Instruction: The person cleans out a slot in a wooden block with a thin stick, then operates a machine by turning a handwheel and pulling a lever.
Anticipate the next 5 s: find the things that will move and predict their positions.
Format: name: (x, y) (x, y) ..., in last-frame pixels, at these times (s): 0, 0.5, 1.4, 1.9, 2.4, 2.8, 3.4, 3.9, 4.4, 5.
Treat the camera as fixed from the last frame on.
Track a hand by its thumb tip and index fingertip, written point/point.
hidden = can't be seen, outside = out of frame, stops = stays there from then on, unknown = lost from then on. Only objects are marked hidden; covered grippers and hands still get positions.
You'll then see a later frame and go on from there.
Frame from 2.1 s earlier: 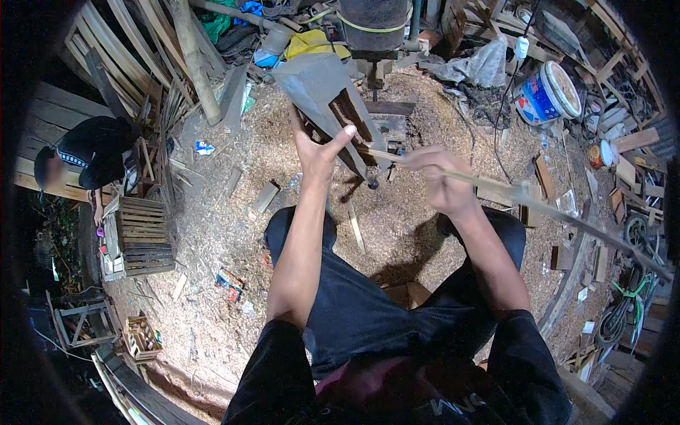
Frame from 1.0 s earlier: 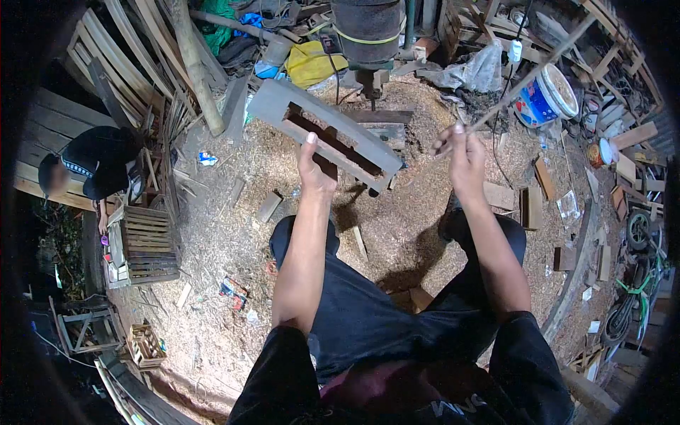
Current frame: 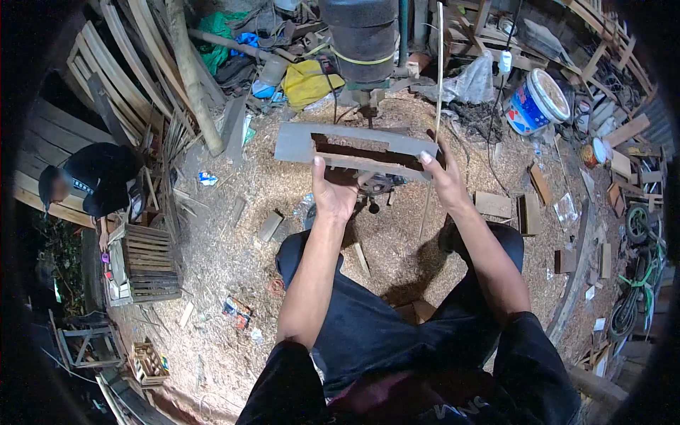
slotted grey wooden block: (357, 151) (352, 152) (338, 149) (348, 150) (341, 151) (340, 148) (343, 150) stops
long thin stick: (438, 119) (438, 128) (528, 152) (526, 178) (522, 182) (521, 184) (528, 167) (527, 202) (531, 191) (528, 98)
left hand: (315, 155)/(334, 140) (312, 159)/(331, 146) (324, 160)/(311, 147) (347, 165)/(320, 145) (349, 165)/(310, 145) (348, 161)/(312, 145) (347, 161)/(315, 146) (351, 162)/(318, 145) (347, 164)/(319, 148) (335, 161)/(322, 147)
right hand: (423, 153)/(434, 138) (432, 142)/(426, 147) (534, 141)/(511, 160) (474, 155)/(456, 178) (458, 159)/(446, 185) (457, 154)/(450, 179) (457, 150)/(448, 178) (472, 156)/(458, 182) (446, 160)/(436, 187) (483, 128)/(474, 157)

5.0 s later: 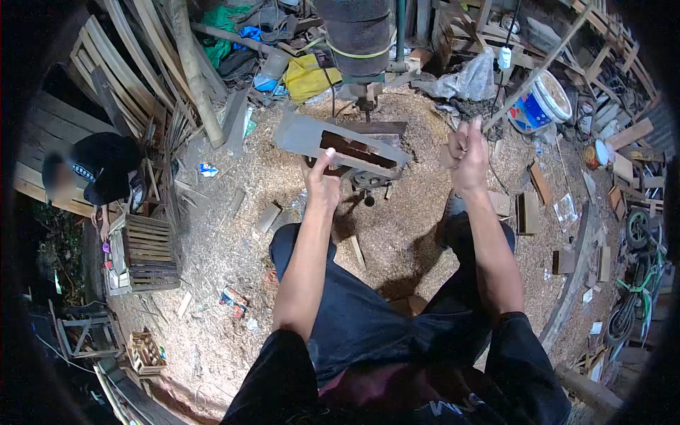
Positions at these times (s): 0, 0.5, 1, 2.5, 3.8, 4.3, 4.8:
slotted grey wooden block: (340, 146) (333, 144) (342, 145) (342, 147) (288, 145) (255, 157) (253, 155)
long thin stick: (521, 90) (439, 102) (422, 120) (475, 156) (425, 151) (416, 152) (413, 164)
left hand: (328, 152)/(316, 138) (303, 149)/(314, 139) (307, 153)/(322, 140) (302, 150)/(321, 141) (270, 159)/(271, 148) (251, 168)/(234, 163) (252, 167)/(232, 163)
right hand: (474, 121)/(465, 149) (440, 138)/(439, 147) (408, 151)/(418, 141) (485, 136)/(443, 149) (377, 136)/(367, 152) (362, 136)/(355, 152) (350, 143)/(347, 155)

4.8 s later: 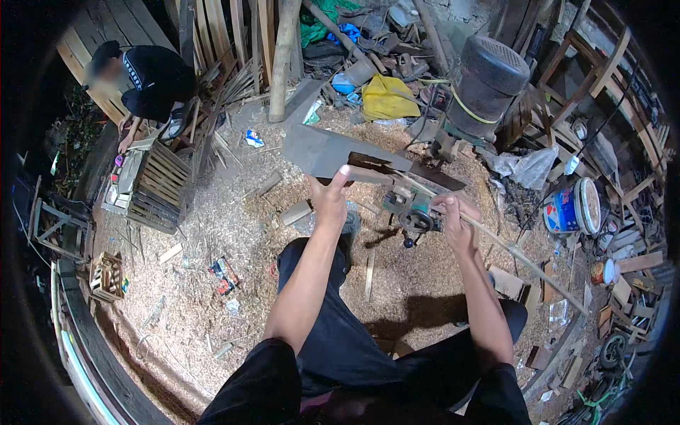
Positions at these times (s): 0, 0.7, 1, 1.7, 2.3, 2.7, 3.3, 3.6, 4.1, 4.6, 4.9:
long thin stick: (492, 236) (502, 219) (512, 236) (512, 236) (493, 242) (490, 244) (503, 240) (496, 247) (490, 248) (482, 251) (495, 249)
left hand: (345, 169)/(317, 152) (345, 168)/(316, 151) (354, 167)/(319, 149) (368, 169)/(327, 147) stops
right hand: (450, 195)/(437, 201) (465, 183)/(445, 195) (452, 189)/(440, 197) (449, 186)/(438, 198) (436, 190)/(429, 203) (438, 196)/(433, 207) (446, 188)/(437, 205) (437, 196)/(435, 209) (432, 195)/(431, 206) (428, 194)/(428, 208) (434, 194)/(433, 208)

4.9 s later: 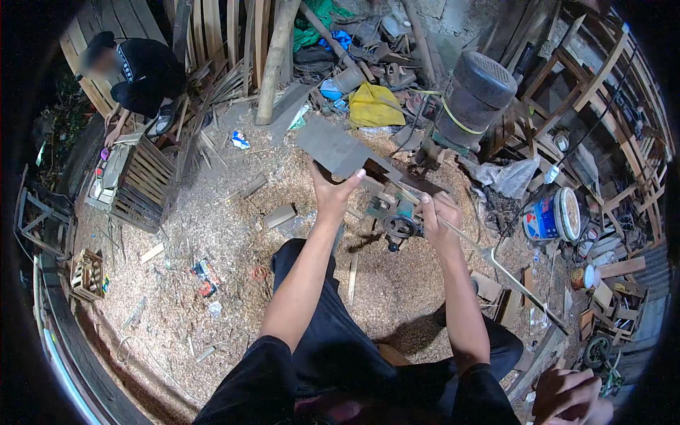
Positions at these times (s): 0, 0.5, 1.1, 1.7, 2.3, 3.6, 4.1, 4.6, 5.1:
slotted grey wooden block: (346, 155) (346, 154) (347, 155) (347, 155) (353, 156) (448, 191) (457, 213) (445, 210) (454, 215)
long thin stick: (480, 250) (465, 257) (472, 258) (481, 255) (511, 257) (538, 227) (475, 297) stops
left hand: (360, 173)/(323, 150) (362, 172)/(323, 149) (362, 172)/(324, 151) (366, 175)/(327, 150) (360, 169)/(327, 150) (413, 176)/(426, 175) (430, 196)/(437, 194) (415, 205)/(427, 199) (411, 206)/(431, 195)
right hand: (424, 197)/(422, 211) (414, 202)/(416, 214) (418, 203)/(417, 217) (421, 200)/(423, 215) (456, 203)/(447, 226) (494, 234)/(491, 238) (511, 241)/(497, 223) (491, 236)/(492, 216) (509, 252)/(496, 226)

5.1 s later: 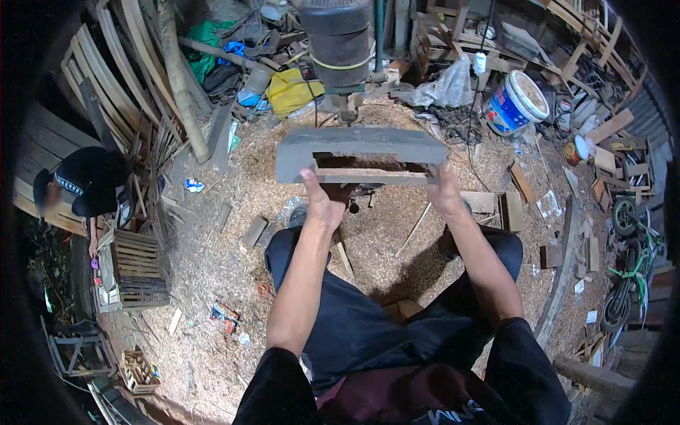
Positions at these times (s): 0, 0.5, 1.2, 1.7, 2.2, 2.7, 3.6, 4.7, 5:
slotted grey wooden block: (361, 155) (368, 155) (385, 150) (364, 158) (355, 159) (371, 155) (379, 162) (404, 144) (390, 139)
left hand: (298, 172)/(332, 148) (299, 164)/(344, 146) (334, 163)/(353, 144) (315, 158)/(346, 155) (307, 163)/(334, 151) (308, 173)/(342, 145) (317, 166)/(350, 159) (362, 182)/(345, 168) (363, 186)/(348, 168)
right hand: (443, 162)/(425, 142) (438, 168)/(446, 130) (461, 153)/(442, 136) (436, 152)/(432, 141) (424, 163)/(425, 134) (443, 165)/(446, 133) (450, 169)/(444, 162) (433, 147)/(445, 155) (418, 140)/(426, 147)

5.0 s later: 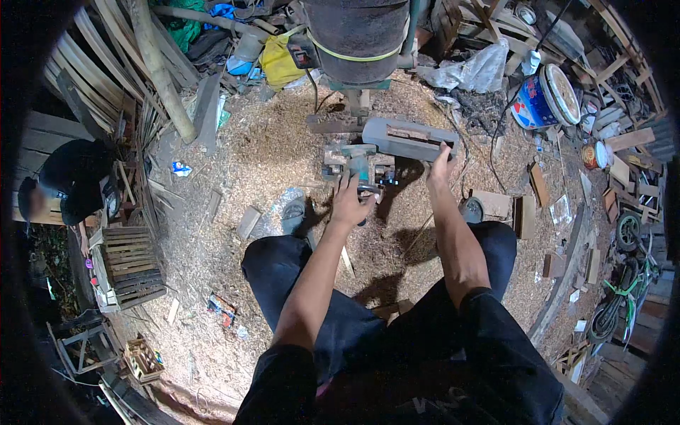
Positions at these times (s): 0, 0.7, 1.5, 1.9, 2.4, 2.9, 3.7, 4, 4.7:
slotted grey wooden block: (410, 139) (371, 134) (380, 134) stops
left hand: (374, 198)/(356, 173) (374, 199)/(360, 177) (374, 199)/(361, 175) (371, 201)/(358, 175) (368, 203)/(344, 174) (355, 183)/(341, 174) (336, 189)/(327, 193) (349, 180)/(348, 182) (327, 194)/(321, 200)
right hand: (444, 142)/(450, 147) (404, 130)/(414, 136) (415, 132)/(423, 138) (416, 132)/(419, 139) (414, 144)/(421, 151) (392, 178)/(394, 176) (403, 161)/(378, 158) (378, 190)/(375, 186) (408, 161)/(381, 164)

